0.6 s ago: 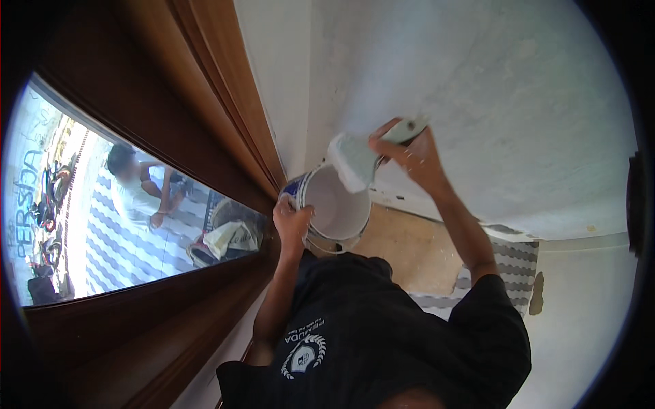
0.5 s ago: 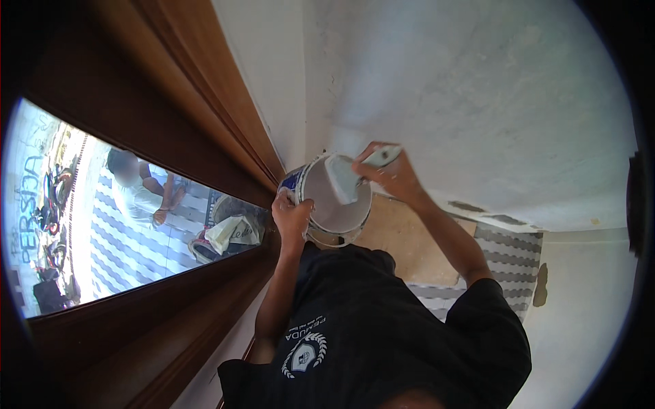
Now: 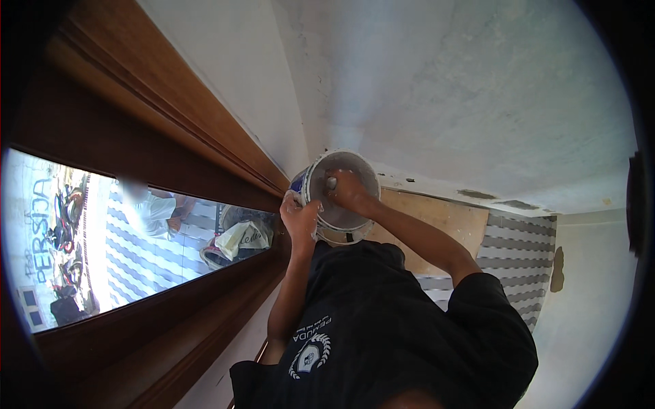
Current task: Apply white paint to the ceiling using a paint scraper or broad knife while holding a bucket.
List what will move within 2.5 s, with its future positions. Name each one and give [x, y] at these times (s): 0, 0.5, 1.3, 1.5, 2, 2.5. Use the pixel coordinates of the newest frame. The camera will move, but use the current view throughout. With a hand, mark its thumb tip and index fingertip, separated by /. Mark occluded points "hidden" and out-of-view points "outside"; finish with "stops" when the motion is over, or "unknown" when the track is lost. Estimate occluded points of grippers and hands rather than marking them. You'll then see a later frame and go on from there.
white paint bucket: [339, 192] [328, 174] [333, 180] [326, 183] [330, 188] [335, 189]
wide paintbrush with pale green handle: [332, 184] [370, 144] hidden hidden hidden hidden
left hand: [313, 201]/[303, 202] [300, 190]/[292, 192] [307, 191]/[295, 194] [303, 195]/[291, 198] [305, 199]/[295, 199] [312, 198]/[305, 195]
right hand: [327, 190]/[328, 178] [390, 130]/[380, 128] unknown

